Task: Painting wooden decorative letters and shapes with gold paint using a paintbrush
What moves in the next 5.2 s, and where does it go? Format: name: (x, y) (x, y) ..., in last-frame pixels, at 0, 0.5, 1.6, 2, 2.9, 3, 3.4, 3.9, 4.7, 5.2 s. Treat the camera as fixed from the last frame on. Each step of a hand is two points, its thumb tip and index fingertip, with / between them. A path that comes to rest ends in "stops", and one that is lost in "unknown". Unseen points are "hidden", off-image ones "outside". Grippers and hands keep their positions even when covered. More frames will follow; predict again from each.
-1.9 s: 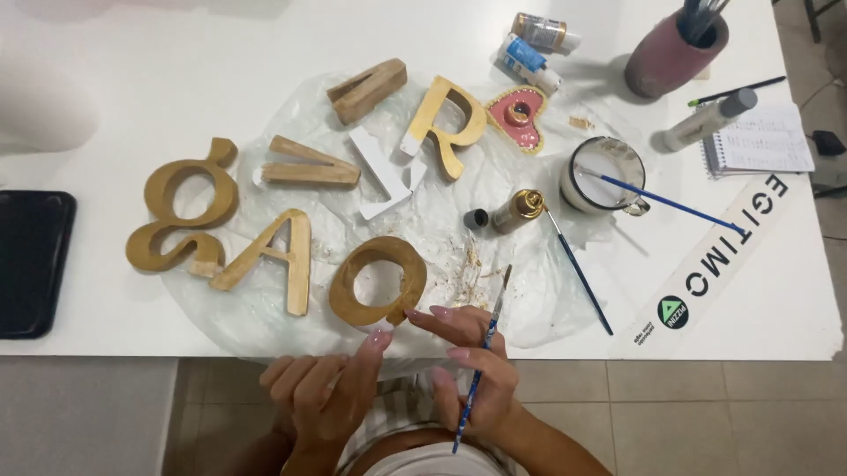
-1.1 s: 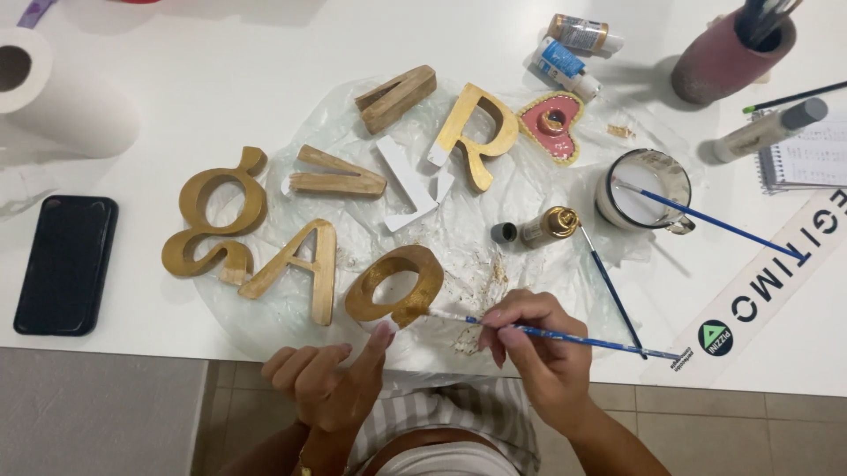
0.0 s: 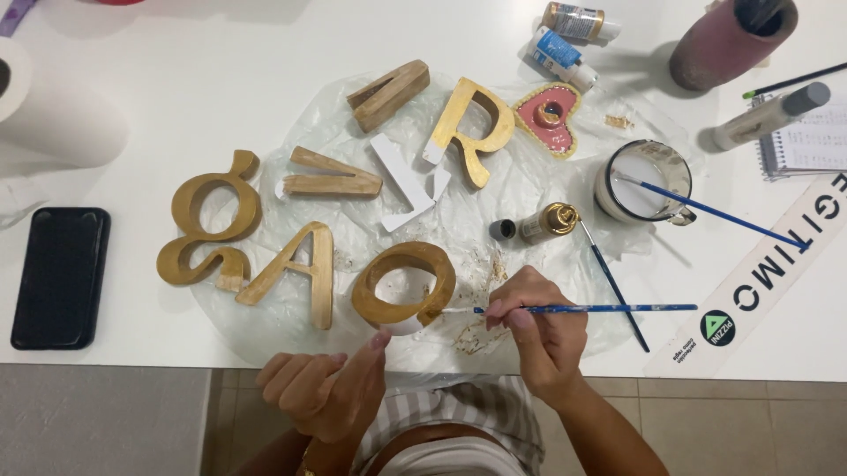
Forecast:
gold wooden letter O: (402, 287) (395, 293) (392, 295) (389, 302) (404, 350) (401, 341) (393, 318) (389, 303) (293, 351) (149, 224)
blue paint-stained flat paintbrush: (562, 309) (552, 332) (547, 353) (545, 382) (613, 393) (578, 433) (457, 428) (444, 440) (741, 342) (348, 168)
wooden letter V with white tip: (336, 177) (336, 177) (336, 177) (336, 177) (336, 177) (336, 177) (336, 177) (336, 177) (336, 177) (319, 178)
left hand: (386, 325)/(375, 345) (427, 381)/(412, 372) (374, 347)/(392, 346) (365, 354)/(387, 353) (375, 387)/(372, 370) (365, 377)/(368, 365) (357, 361)/(360, 348) (358, 348)/(360, 335) (301, 394)/(296, 377) (162, 303)/(164, 283)
right hand: (519, 307)/(494, 310) (503, 326)/(480, 329) (501, 343)/(479, 343) (498, 341)/(487, 344) (596, 378)/(572, 358) (590, 460)/(544, 403) outside/(462, 446) (440, 446)/(452, 460) (709, 329)/(636, 251) (348, 206)/(338, 165)

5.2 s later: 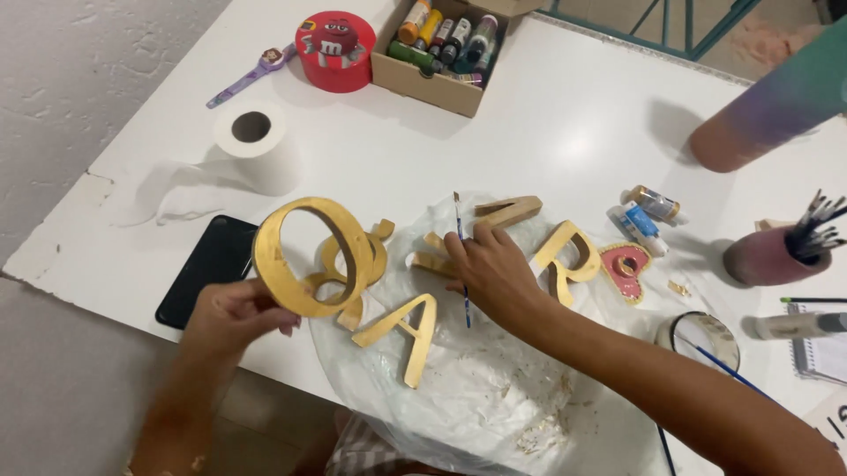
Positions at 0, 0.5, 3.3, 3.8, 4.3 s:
gold wooden letter O: (314, 258) (415, 236) (428, 255) stops
blue paint-stained flat paintbrush: (462, 259) (631, 307) hidden hidden (825, 452)
wooden letter V with white tip: (433, 258) (592, 259) (518, 367) stops
left hand: (300, 322)/(303, 306) (383, 257)/(386, 266) unknown
right hand: (449, 287)/(458, 255) (577, 289)/(620, 276) unknown

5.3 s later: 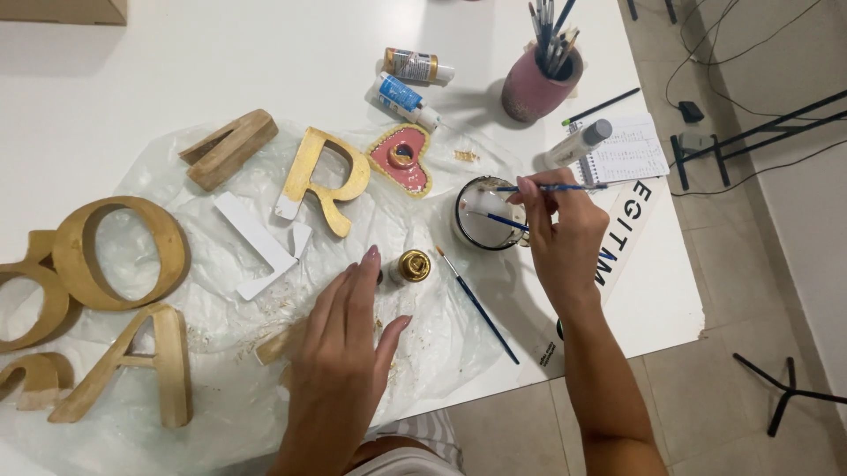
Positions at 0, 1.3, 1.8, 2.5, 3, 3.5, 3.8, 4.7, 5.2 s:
blue paint-stained flat paintbrush: (545, 188) hidden hidden (601, 223) (602, 230) (605, 227) (606, 231) (627, 263) (641, 269)
wooden letter V with white tip: (278, 346) (278, 346) (278, 346) (295, 353) (255, 347) (249, 346) (258, 346) stops
white letter piece: (262, 246) (262, 246) (262, 246) (262, 246) (262, 246) (262, 246) (262, 246) (247, 241) (238, 41)
left hand: (409, 315)/(374, 259) (350, 379)/(304, 383) (309, 402)/(234, 351) (304, 398)/(205, 401) (273, 398)/(137, 470) (278, 394)/outside (283, 399)/(158, 457) (242, 278)/(242, 265) (224, 59)/(212, 7)

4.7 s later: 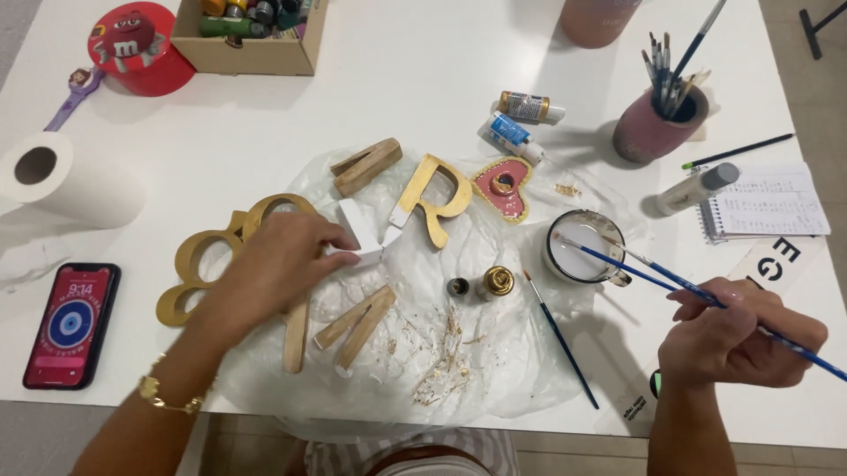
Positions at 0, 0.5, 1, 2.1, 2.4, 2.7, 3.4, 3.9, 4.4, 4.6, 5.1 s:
blue paint-stained flat paintbrush: (731, 309) (750, 320) (765, 336) outside outside outside (620, 337) (611, 335) (613, 339) (629, 351) (594, 245)
wooden letter V with white tip: (357, 324) (357, 324) (357, 324) (362, 330) (374, 328) (375, 335) (390, 332) stops
white letter piece: (364, 235) (385, 84) (430, 103) (426, 116) stops
left hand: (355, 262)/(356, 253) (373, 96)/(373, 60) (426, 109)/(427, 71) (355, 393)/(296, 345) (361, 387)/(323, 368) (384, 407)/(326, 386) (408, 349)/(374, 294) (497, 303)/(478, 225) (498, 299)/(475, 225) (501, 301)/(477, 227) (413, 303)/(398, 253)
right hand: (755, 303)/(745, 304) (760, 303)/(745, 302) (765, 317)/(756, 316) outside/(627, 466) outside outside (601, 328)/(596, 317) (585, 320)/(583, 309) (592, 325)/(582, 316) (620, 338)/(609, 326) (608, 248)/(598, 242)

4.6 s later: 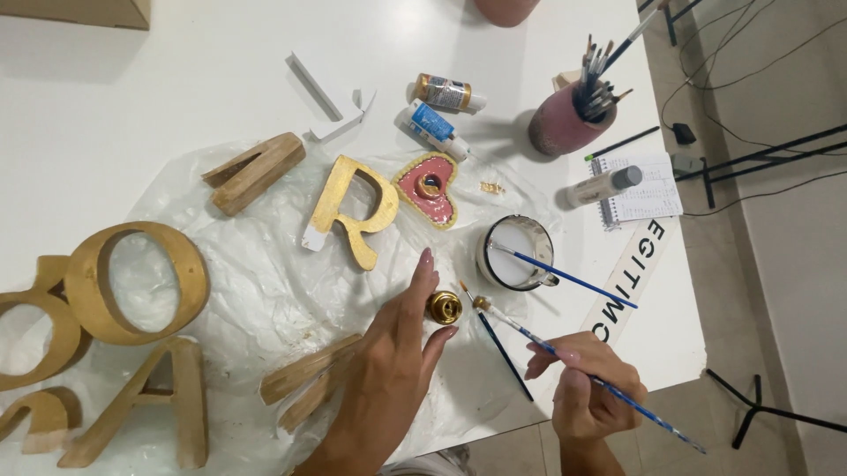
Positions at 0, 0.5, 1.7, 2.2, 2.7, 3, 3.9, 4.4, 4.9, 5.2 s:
blue paint-stained flat paintbrush: (586, 374) (546, 267) (648, 356) (634, 333) (382, 388) (370, 383) (376, 383) (388, 385) (461, 446) (598, 403)
pink heart with gold trim: (427, 186) (427, 186) (446, 205) (291, 268) (268, 315) (266, 323) (270, 330) (250, 353) (230, 345) (230, 345)
left hand: (453, 333)/(428, 262) (358, 362)/(335, 309) (454, 206)/(449, 168) (295, 235)/(322, 207) (206, 305)/(257, 268) (209, 330)/(270, 252) (200, 363)/(267, 256) (218, 348)/(259, 334) (284, 298)/(336, 301) (410, 354)/(432, 283)
right hand: (576, 361)/(564, 349) (561, 271)/(548, 262) (672, 392)/(656, 370) (596, 350)/(592, 369) (396, 400)/(383, 381) (373, 389)/(358, 376) (378, 400)/(354, 389) (396, 401)/(361, 385) (474, 449)/(441, 433) (547, 426)/(528, 391)

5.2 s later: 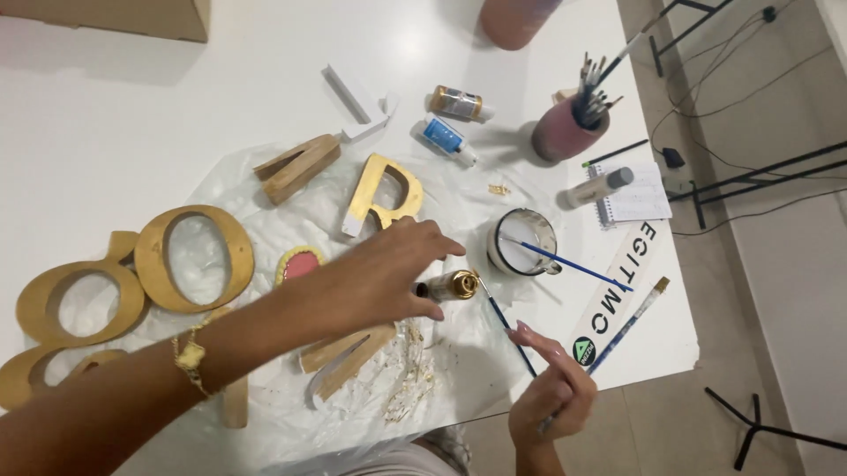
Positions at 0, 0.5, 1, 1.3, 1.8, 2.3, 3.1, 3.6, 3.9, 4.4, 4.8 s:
blue paint-stained flat paintbrush: (606, 352) (592, 311) (503, 261) (415, 244) (400, 265) (395, 277) (415, 264) (384, 304) (422, 289) (399, 262) (401, 271)
open gold paint bottle: (453, 286) (473, 290) (423, 286) (369, 278) (360, 267) (364, 267) (370, 262) (371, 273) (349, 263) stops
left hand: (438, 320)/(457, 259) (466, 303)/(469, 274) (250, 334)/(222, 235) (350, 329)/(344, 256) (346, 297)/(344, 264) (362, 290)/(335, 274) (352, 300)/(347, 280) (356, 313)/(366, 280) (362, 315)/(357, 279) (347, 297)/(336, 288) (344, 297)/(337, 288)
right hand: (562, 375)/(544, 347) (448, 320)/(507, 292) (390, 316)/(405, 253) (349, 319)/(347, 269) (328, 313)/(341, 270) (329, 317)/(346, 286) (324, 306)/(366, 284) (376, 235)/(390, 258) (368, 245)/(385, 249) (321, 322)/(332, 281) (324, 320)/(338, 283)

